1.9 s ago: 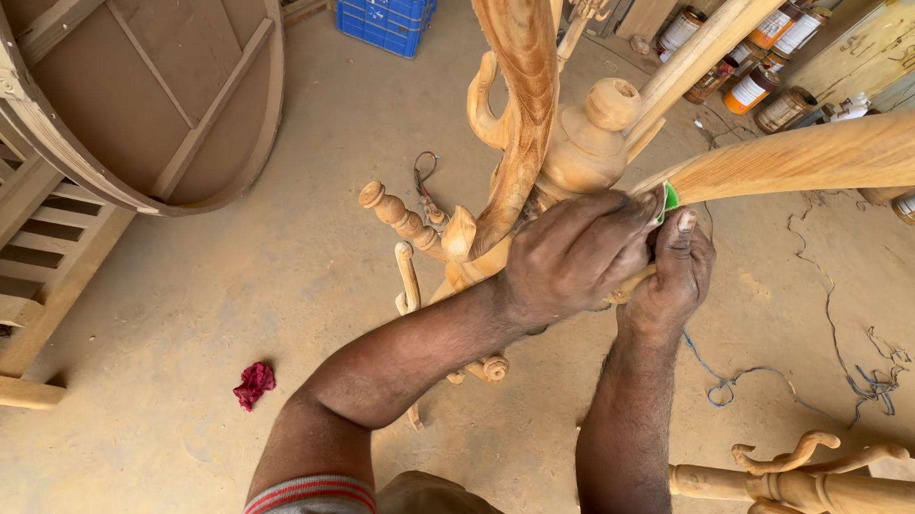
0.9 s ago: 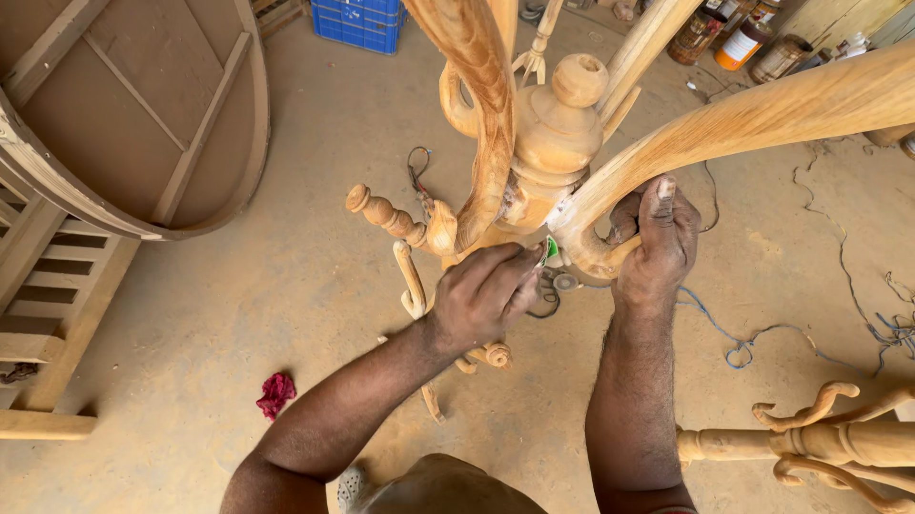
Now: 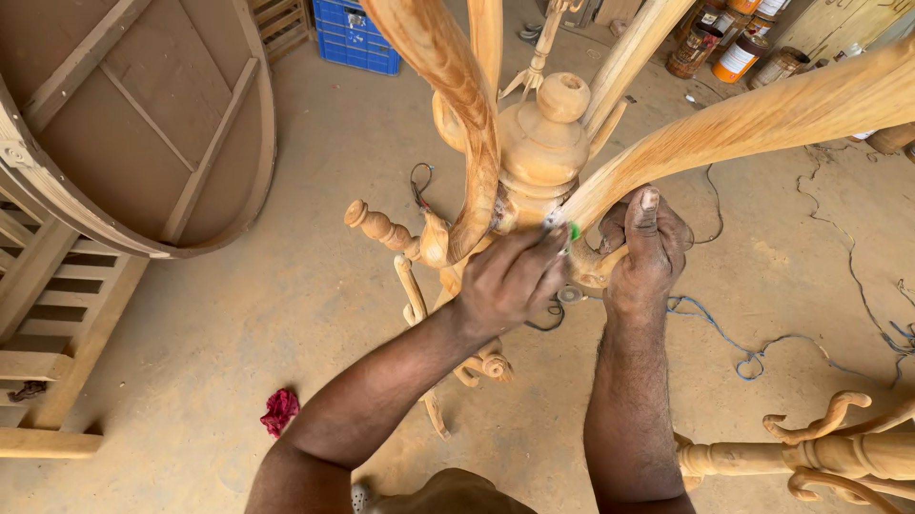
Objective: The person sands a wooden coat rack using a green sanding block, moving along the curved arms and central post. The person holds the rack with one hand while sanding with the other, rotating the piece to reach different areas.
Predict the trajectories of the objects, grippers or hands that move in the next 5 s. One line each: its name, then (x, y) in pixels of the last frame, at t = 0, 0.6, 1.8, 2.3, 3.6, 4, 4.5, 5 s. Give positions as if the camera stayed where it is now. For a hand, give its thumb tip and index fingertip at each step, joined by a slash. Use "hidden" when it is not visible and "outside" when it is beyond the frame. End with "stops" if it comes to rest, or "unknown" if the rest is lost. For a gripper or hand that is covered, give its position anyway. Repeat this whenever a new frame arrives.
green-backed folded sandpaper: (570, 233) (561, 241) (615, 196) (609, 218) (604, 172) (589, 198) (610, 182) (564, 221)
wooden coat rack with curved arms: (525, 214) (526, 214) (521, 196) (528, 205) (528, 167) (532, 186) (529, 184) (524, 202)
left hand: (575, 236)/(569, 217) (576, 240)/(565, 229) (594, 233)/(584, 211) (606, 251)/(591, 222) (566, 228)/(564, 207) (580, 221)/(572, 200) (586, 219)/(579, 200) (564, 232)/(555, 217)

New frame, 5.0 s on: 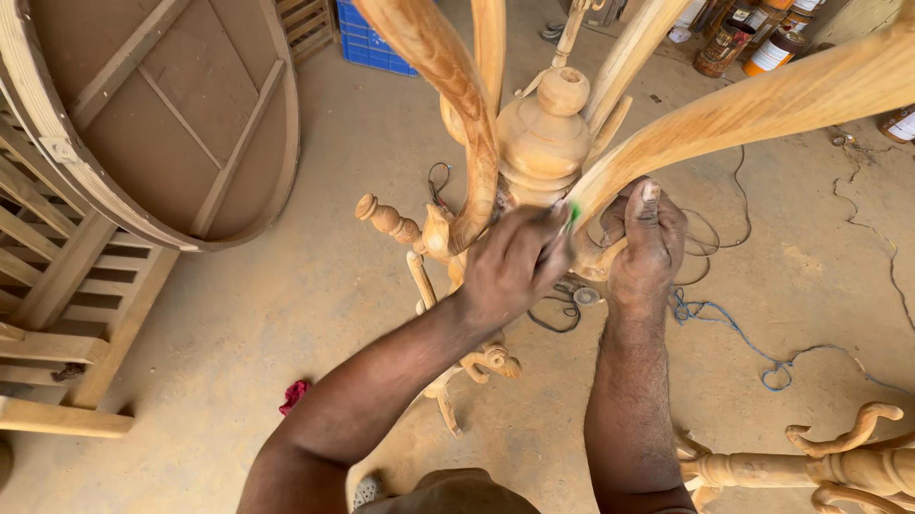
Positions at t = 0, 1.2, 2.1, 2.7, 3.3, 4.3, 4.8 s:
green-backed folded sandpaper: (570, 216) (522, 245) (516, 223) (501, 208) (483, 189) (471, 55) (454, 48)
wooden coat rack with curved arms: (532, 197) (495, 250) (499, 257) (484, 245) (476, 265) (471, 288) (472, 272)
left hand: (571, 227)/(562, 212) (365, 210)/(327, 96) (426, 109)/(461, 96) (425, 104)/(454, 83) (417, 130)/(461, 47) (432, 189)/(458, 179) (436, 188)/(461, 175)
right hand: (651, 187)/(608, 200) (526, 283)/(532, 238) (516, 233)/(519, 198) (507, 229)/(524, 191) (487, 231)/(500, 198) (456, 153)/(493, 73) (457, 143)/(462, 87)

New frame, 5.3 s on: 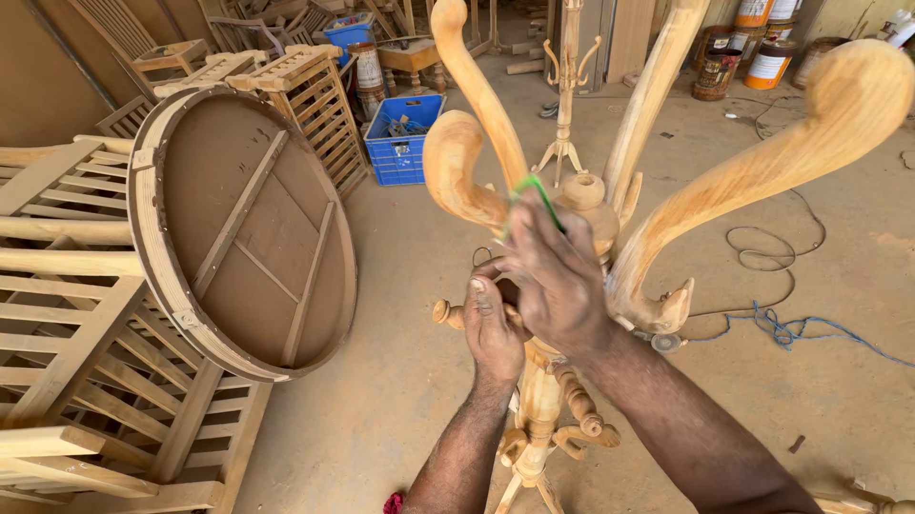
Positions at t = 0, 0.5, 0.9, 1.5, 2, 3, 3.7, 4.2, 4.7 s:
green-backed folded sandpaper: (535, 197) (559, 208) (595, 272) (537, 304) (540, 183) (519, 288) (532, 279) (501, 260) (595, 299)
wooden coat rack with curved arms: (546, 364) (546, 356) (561, 332) (576, 301) (579, 319) (558, 353) (553, 339) (563, 337) (551, 341)
left hand: (477, 278)/(515, 264) (487, 275)/(520, 271) (498, 269)/(530, 268) (521, 316)/(525, 267) (529, 248)/(498, 88) (578, 344)/(561, 133) (566, 347)/(575, 96) (553, 331)/(540, 75) (564, 336)/(509, 112)
right hand: (509, 234)/(508, 195) (526, 239)/(516, 208) (592, 323)/(573, 279) (633, 468)/(630, 320) (883, 112)/(874, 108) outside outside/(913, 201) outside/(914, 187) outside

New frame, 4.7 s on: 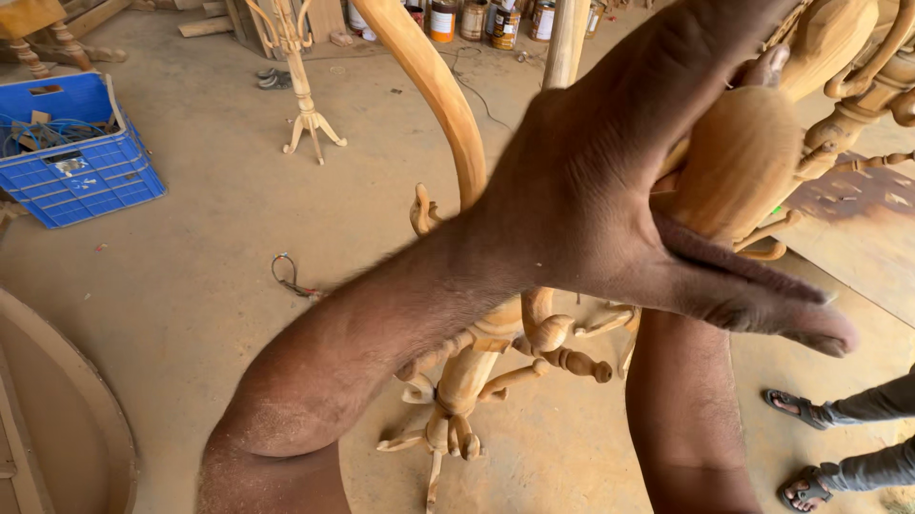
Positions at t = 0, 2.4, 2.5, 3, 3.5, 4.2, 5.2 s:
green-backed folded sandpaper: (743, 266) (559, 280) (603, 259) (649, 222) (534, 304) (522, 314) (464, 278)
wooden coat rack with curved arms: (495, 317) (500, 330) (499, 317) (499, 320) (530, 316) (547, 323) (548, 323)
left hand: (621, 308)/(593, 100) (600, 285)/(557, 152) (601, 282)/(552, 146) (617, 276)/(533, 127) (538, 316)/(493, 193) (524, 318)/(491, 197) (536, 325)/(490, 212)
right hand: (758, 80)/(723, 97) (799, 86)/(758, 70) (802, 84)/(760, 69) (789, 67)/(743, 55) (752, 102)/(731, 120) (761, 88)/(714, 110) (743, 115)/(704, 143)

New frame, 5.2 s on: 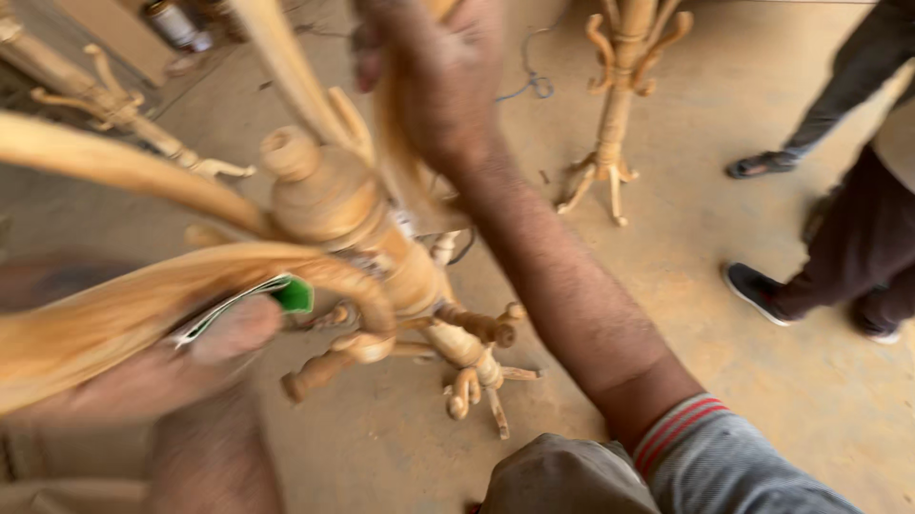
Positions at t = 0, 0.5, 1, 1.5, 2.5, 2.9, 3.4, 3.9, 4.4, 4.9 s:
green-backed folded sandpaper: (257, 303) (358, 262) (358, 242) (250, 217) (256, 107) (119, 24) (62, 54) (7, 98) (126, 159) (46, 109)
wooden coat rack with curved arms: (400, 274) (391, 288) (390, 267) (390, 266) (396, 243) (384, 239) (367, 260) (358, 252) (372, 239) (370, 236)
left hand: (366, 294)/(247, 222) (388, 261)/(217, 160) (371, 240)/(284, 150) (265, 227)/(167, 204) (269, 137)/(147, 135) (96, 9)/outside (17, 5)/outside (81, 186)/(11, 103) (70, 213)/(103, 148) (68, 185)/(78, 117)
right hand: outside/(369, 24) outside/(427, 13) outside outside outside outside outside/(400, 21) (297, 124)/(317, 137) (266, 144)/(292, 158) (274, 147)/(297, 157)

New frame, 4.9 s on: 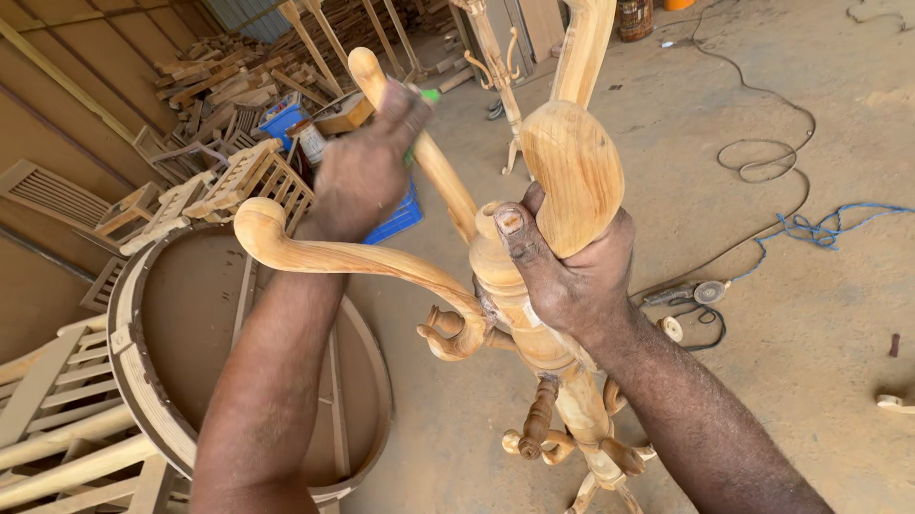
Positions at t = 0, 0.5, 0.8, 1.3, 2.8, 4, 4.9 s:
green-backed folded sandpaper: (420, 107) (448, 136) (426, 120) (460, 181) (470, 224) (398, 37) hidden
left hand: (404, 158)/(433, 117) (416, 149)/(445, 123) (414, 139)/(450, 111) (429, 165)/(465, 142) (443, 226)/(459, 192) (423, 0)/outside outside
right hand: (506, 216)/(522, 229) (525, 209)/(543, 222) (530, 202)/(554, 225) (536, 201)/(559, 232) (550, 198)/(572, 217) (601, 166)/(623, 165) (615, 171)/(632, 167)

